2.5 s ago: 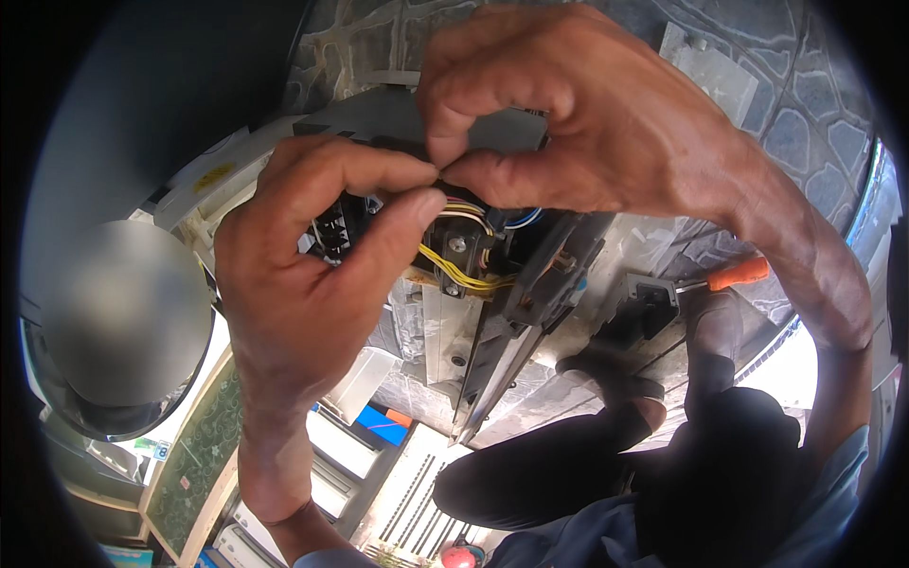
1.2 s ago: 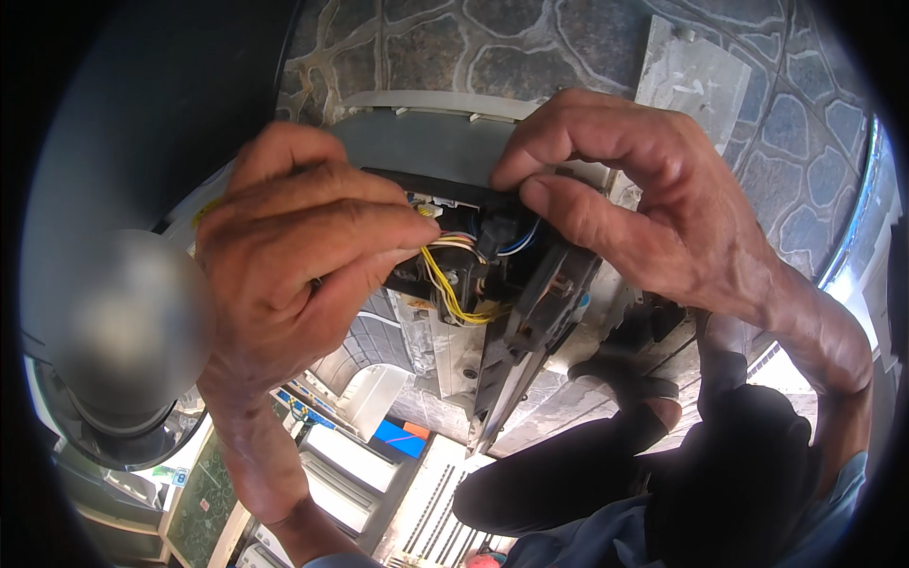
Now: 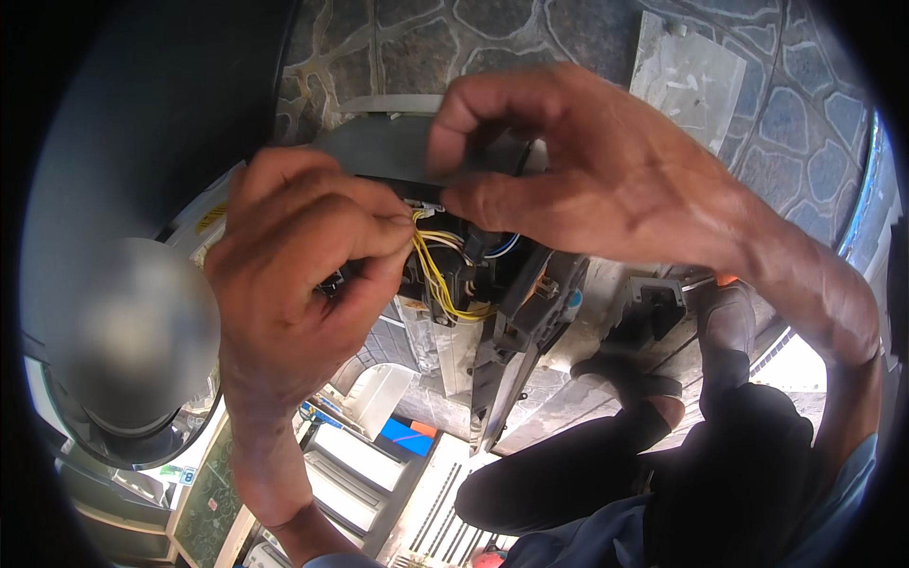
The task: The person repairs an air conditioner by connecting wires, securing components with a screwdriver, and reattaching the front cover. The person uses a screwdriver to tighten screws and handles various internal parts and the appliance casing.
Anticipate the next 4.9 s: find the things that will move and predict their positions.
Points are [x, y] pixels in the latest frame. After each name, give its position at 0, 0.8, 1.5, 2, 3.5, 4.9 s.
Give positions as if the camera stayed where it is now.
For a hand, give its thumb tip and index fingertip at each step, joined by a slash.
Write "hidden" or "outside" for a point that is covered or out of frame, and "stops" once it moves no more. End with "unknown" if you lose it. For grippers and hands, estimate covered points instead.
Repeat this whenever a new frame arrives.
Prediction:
yellow wire bundle: [432, 275] [478, 246] [491, 237] [505, 220] [501, 288] [476, 254]
left hand: [383, 236]/[387, 237] [454, 404]/[438, 397] [517, 416]/[501, 384] [516, 411]/[499, 381] [515, 424]/[508, 389] [527, 333]/[473, 290]
right hand: [477, 202]/[465, 181] [479, 182]/[447, 182] [462, 179]/[425, 179] [464, 164]/[418, 170] [500, 198]/[477, 191] [507, 206]/[494, 179]

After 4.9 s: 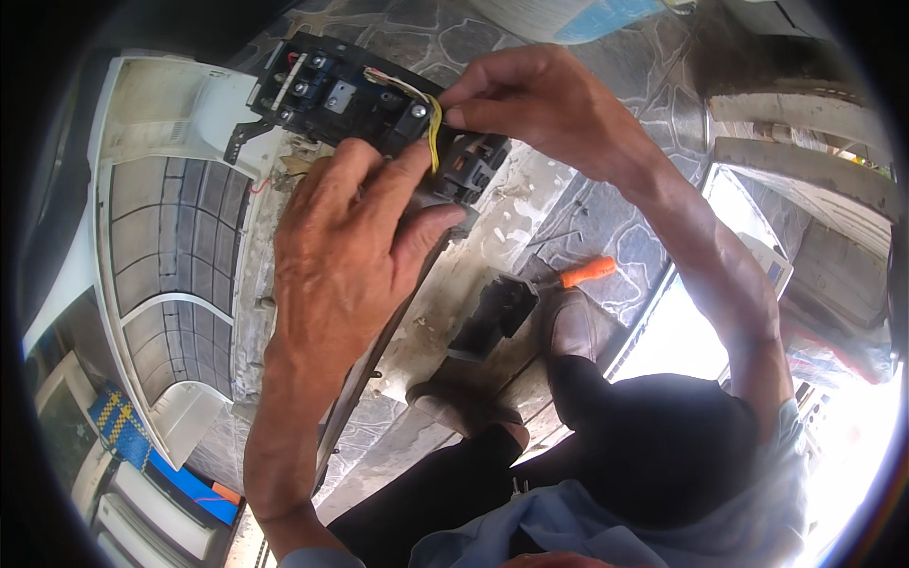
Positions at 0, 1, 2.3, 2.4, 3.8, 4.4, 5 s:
left hand: [442, 217]/[424, 151] [450, 222]/[437, 154] [458, 217]/[433, 153] [451, 228]/[427, 156] [380, 347]/[340, 289] [408, 423]/[365, 373] [467, 316]/[455, 297]
right hand: [463, 113]/[449, 107] [429, 98]/[434, 102] [425, 106]/[431, 97] [423, 103]/[433, 97] [526, 233]/[502, 207] [397, 487]/[365, 480] outside

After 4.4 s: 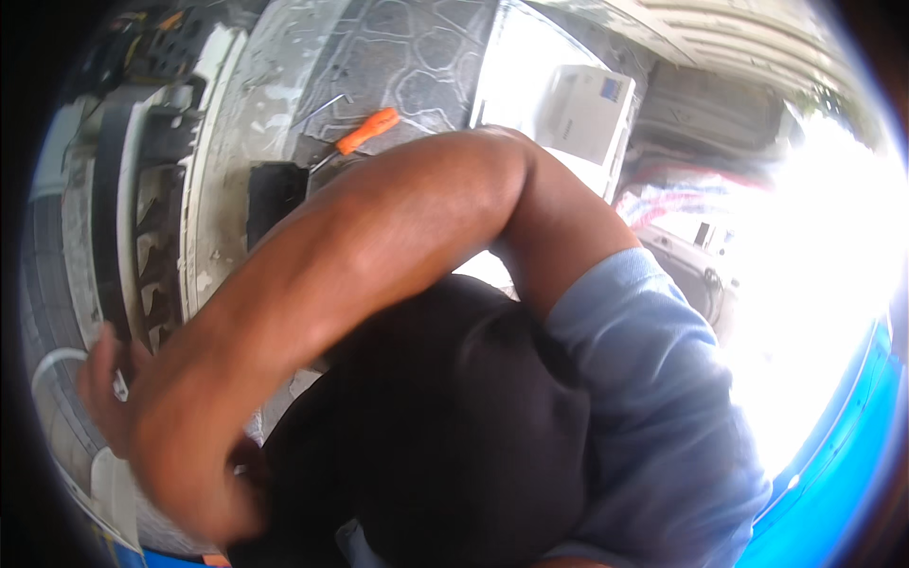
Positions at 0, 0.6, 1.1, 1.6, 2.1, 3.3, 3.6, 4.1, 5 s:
gray metal electrical box cover: [276, 199] [282, 216] [262, 205] [256, 200] [246, 156] [281, 178] [229, 127] hidden hidden
left hand: [192, 355]/[124, 303] [273, 240]/[255, 225] [255, 230]/[237, 222] [251, 228]/[226, 210] [245, 194]/[220, 174] [279, 220]/[262, 203] [234, 185]/[226, 154] unknown
right hand: [235, 450]/[212, 457] outside [327, 101]/[308, 89] [292, 137]/[279, 110] [355, 7]/outside [386, 73]/[397, 72] [410, 32]/[383, 58] [181, 117]/[216, 28] unknown

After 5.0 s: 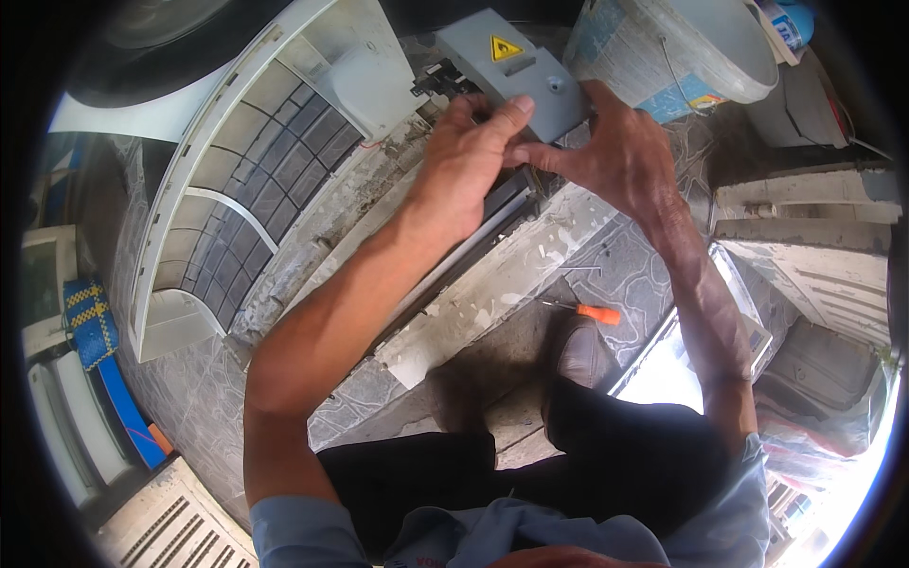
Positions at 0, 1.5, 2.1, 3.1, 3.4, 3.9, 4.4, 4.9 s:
orange-handled screwdriver: [591, 312] [591, 312] [591, 312] [591, 312] [591, 312] [579, 210] [532, 178] [512, 162]
gray metal electrical box cover: [514, 74] [481, 98] [506, 82] [528, 108] stops
small metal screw: hidden hidden hidden hidden hidden hidden [621, 194] [595, 154]
left hand: [528, 97]/[513, 106] [452, 39]/[468, 33] [467, 42]/[473, 44] [553, 250]/[565, 230] [577, 308]/[588, 299] [609, 256]/[600, 206] [557, 174]/[546, 145] [534, 155]/[509, 128]
right hand: [524, 159]/[579, 88] [527, 163]/[562, 108] [516, 166]/[554, 119] [624, 269]/[618, 261] [647, 274]/[637, 278] [684, 253]/[657, 246] [643, 188]/[611, 174] [610, 158]/[584, 146]

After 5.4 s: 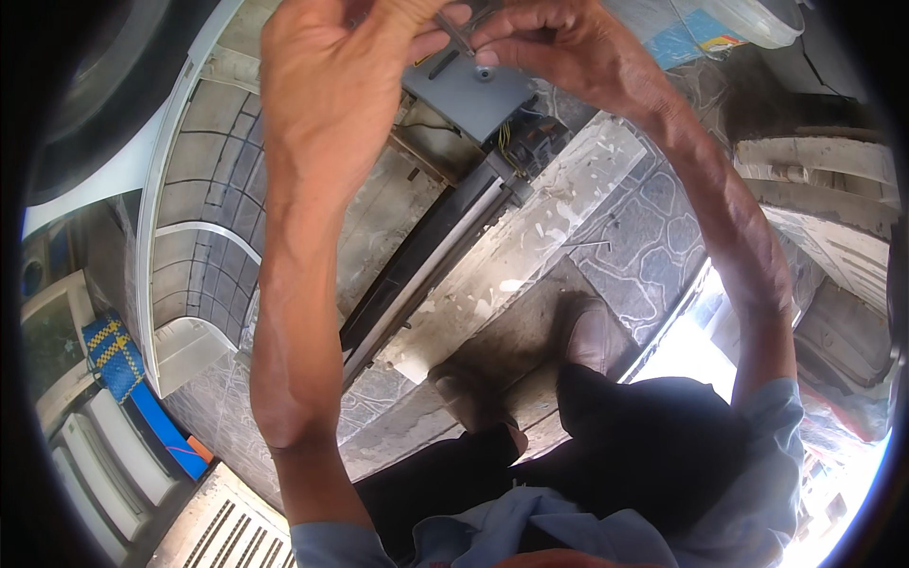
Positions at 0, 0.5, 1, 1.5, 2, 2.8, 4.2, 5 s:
orange-handled screwdriver: [452, 31] [473, 48] [503, 22] [479, 67] [422, 17] [456, 45] [479, 37] [482, 37]
left hand: outside outside [501, 28]/outside [543, 16]/outside [502, 36]/outside [374, 156]/[400, 94] [437, 29]/outside outside
right hand: [482, 55]/[477, 54] [489, 69]/[481, 62] outside outside [455, 48]/[468, 52] [459, 64]/[459, 65] [464, 64]/[455, 55] [466, 75]/[478, 60]

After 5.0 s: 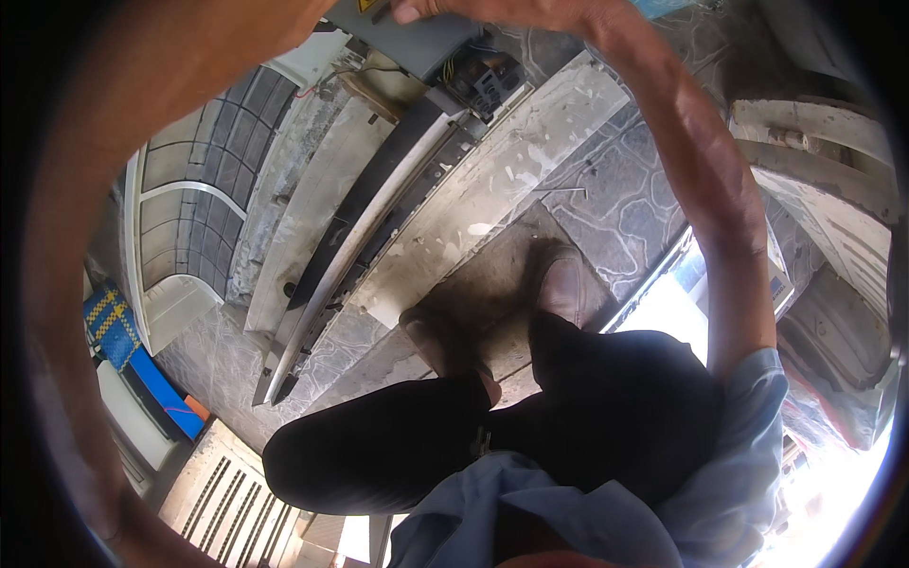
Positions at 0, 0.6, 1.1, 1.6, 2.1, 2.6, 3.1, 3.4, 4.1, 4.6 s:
orange-handled screwdriver: outside outside outside outside outside hidden hidden hidden [177, 374] [216, 422]
white air conditioner front cover with mesh filters: [199, 177] [199, 177] [199, 177] [199, 177] [199, 177] [199, 177] [199, 177] [199, 177] [143, 231] [130, 290]
right hand: [394, 18]/[416, 5] outside/[399, 1] [395, 8]/[400, 7] [390, 10]/[388, 6] [383, 22]/[395, 17] [393, 21]/[402, 8] outside outside outside outside

